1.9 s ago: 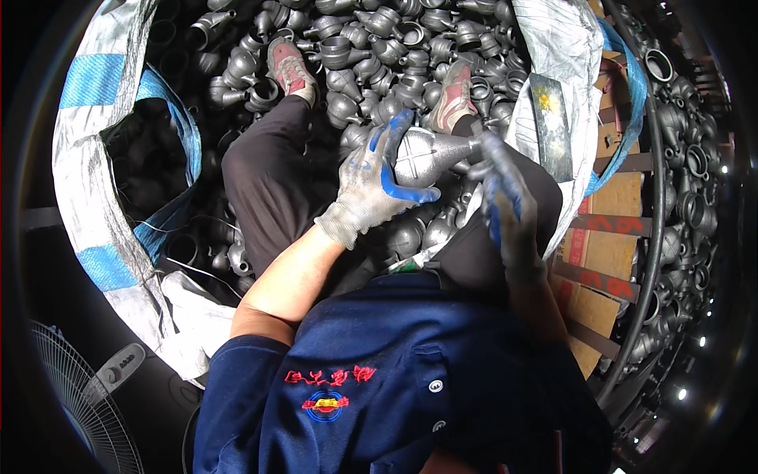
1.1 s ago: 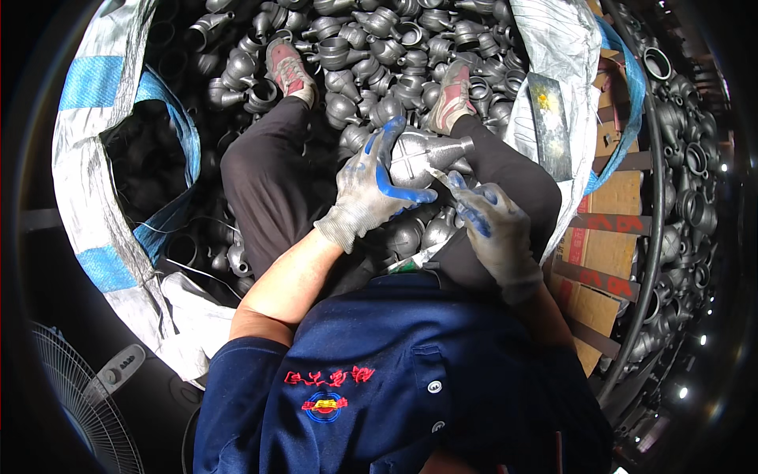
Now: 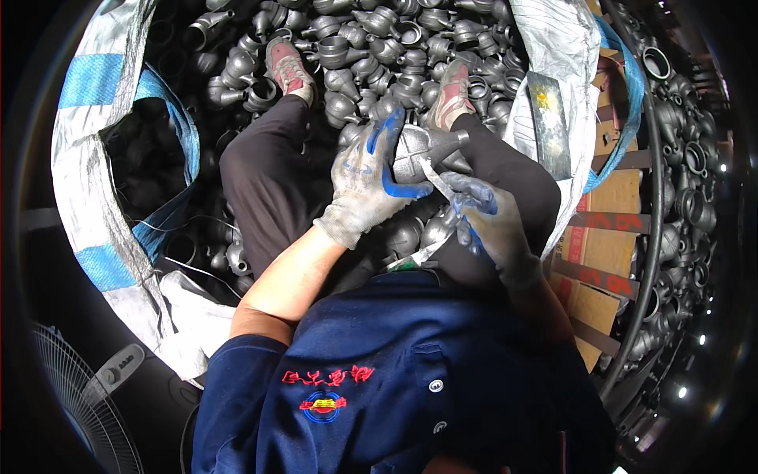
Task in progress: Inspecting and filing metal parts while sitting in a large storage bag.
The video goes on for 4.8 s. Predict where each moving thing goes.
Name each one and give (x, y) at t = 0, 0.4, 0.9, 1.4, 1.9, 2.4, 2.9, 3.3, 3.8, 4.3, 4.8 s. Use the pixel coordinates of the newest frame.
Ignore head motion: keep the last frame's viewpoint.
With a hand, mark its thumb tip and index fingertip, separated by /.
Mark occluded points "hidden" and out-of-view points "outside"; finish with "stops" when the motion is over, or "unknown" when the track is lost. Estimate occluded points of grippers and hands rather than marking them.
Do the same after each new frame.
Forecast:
right hand: (455, 206)/(444, 186) (462, 208)/(457, 177) (466, 197)/(460, 173) (465, 209)/(455, 184) (469, 203)/(460, 179) (468, 207)/(461, 184) (468, 198)/(460, 174) (467, 196)/(462, 173) (462, 204)/(457, 183) (457, 211)/(454, 185) (464, 206)/(459, 183)

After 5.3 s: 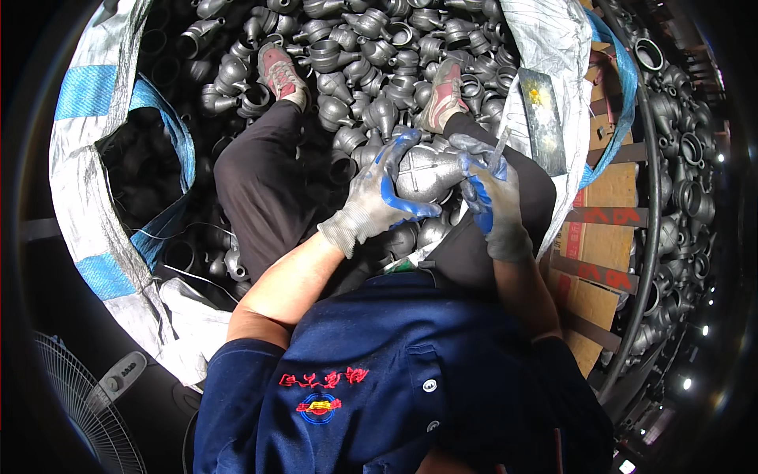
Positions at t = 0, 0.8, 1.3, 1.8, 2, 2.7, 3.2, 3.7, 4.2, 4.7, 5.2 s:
grey cast metal valve body: (428, 172) (428, 181) (431, 177) (422, 167) (420, 163) (420, 166) (433, 150) (438, 154) (424, 146) (411, 151) (405, 146)
thin flat metal file blade: (499, 149) (500, 161) (503, 159) (494, 151) (499, 150) (495, 153) (495, 156) (495, 154) (518, 147) (538, 142) (536, 157)
left hand: (433, 210)/(410, 138) (435, 191)/(428, 144) (433, 197)/(420, 139) (377, 139)/(389, 131) (380, 143)/(389, 136) (379, 146)/(390, 140) (372, 131)/(384, 111) (385, 140)/(387, 111) (417, 177)/(421, 159) (391, 161)/(404, 150) (384, 165)/(399, 150)
right hand: (465, 162)/(462, 143) (465, 172)/(463, 157) (475, 166)/(466, 154) (472, 157)/(464, 157) (479, 157)/(468, 155) (466, 167)/(462, 150) (483, 168)/(461, 168) (482, 166)/(457, 164) (444, 154)/(448, 140) (541, 162)/(540, 148) (545, 170)/(545, 161)

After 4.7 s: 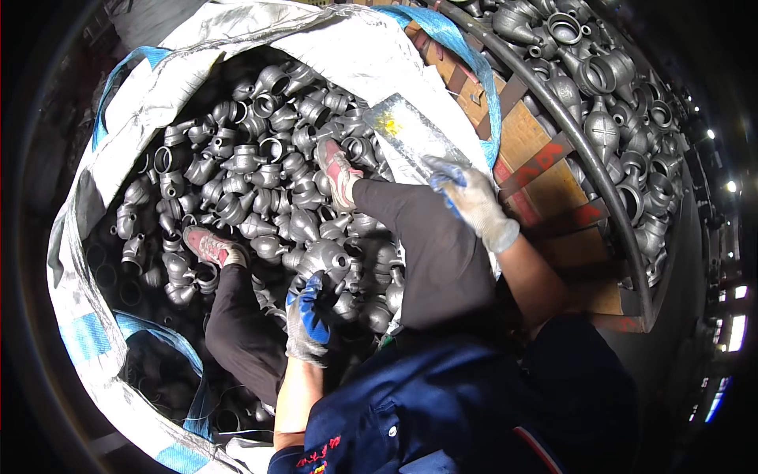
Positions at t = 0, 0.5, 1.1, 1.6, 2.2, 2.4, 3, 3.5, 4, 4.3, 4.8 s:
grey cast metal valve body: (323, 261) (318, 259) (319, 258) (302, 254) (300, 256) (301, 258) (304, 254) (308, 254) (303, 259) (306, 257) (312, 255)
thin flat metal file blade: (419, 167) (440, 169) (390, 214) (328, 272) (326, 272) (324, 276) (324, 276) (323, 276) (326, 274) (327, 273) (330, 267)
left hand: (314, 280)/(319, 264) (313, 285)/(316, 265) (313, 290)/(315, 270) (319, 285)/(314, 275) (321, 280)/(314, 280) (322, 283)/(317, 277) (325, 286)/(319, 269) (328, 285)/(322, 269) (325, 282)/(320, 283) (325, 280)/(319, 269) (328, 283)/(322, 269)
right hand: (432, 184)/(427, 168) (454, 173)/(450, 164) (447, 177)/(435, 173) (376, 295)/(353, 278) (360, 288)/(342, 276) (363, 282)/(342, 274) (365, 290)/(341, 277) (365, 285)/(338, 277) (369, 284)/(349, 273) (369, 284)/(343, 272) (372, 272)/(347, 262)

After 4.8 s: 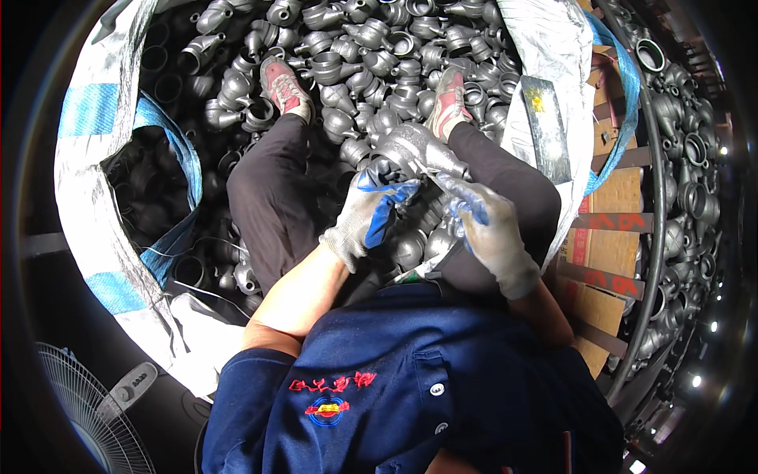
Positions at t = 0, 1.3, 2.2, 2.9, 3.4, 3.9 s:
grey cast metal valve body: (413, 152) (421, 183) (441, 200) (445, 187) (431, 170) (432, 190)
thin flat metal file blade: (428, 174) (472, 174) (491, 198) (532, 179) (505, 160) hidden
left hand: (410, 188)/(414, 171) (415, 186)/(415, 179) (435, 231)/(440, 169) (409, 166)/(416, 169) (386, 154)/(400, 154) (417, 197)/(422, 175)
right hand: (463, 205)/(450, 180) (464, 215)/(458, 192) (455, 212)/(464, 193) (492, 190)/(495, 174) (483, 179)/(481, 160) (465, 192)/(477, 176)

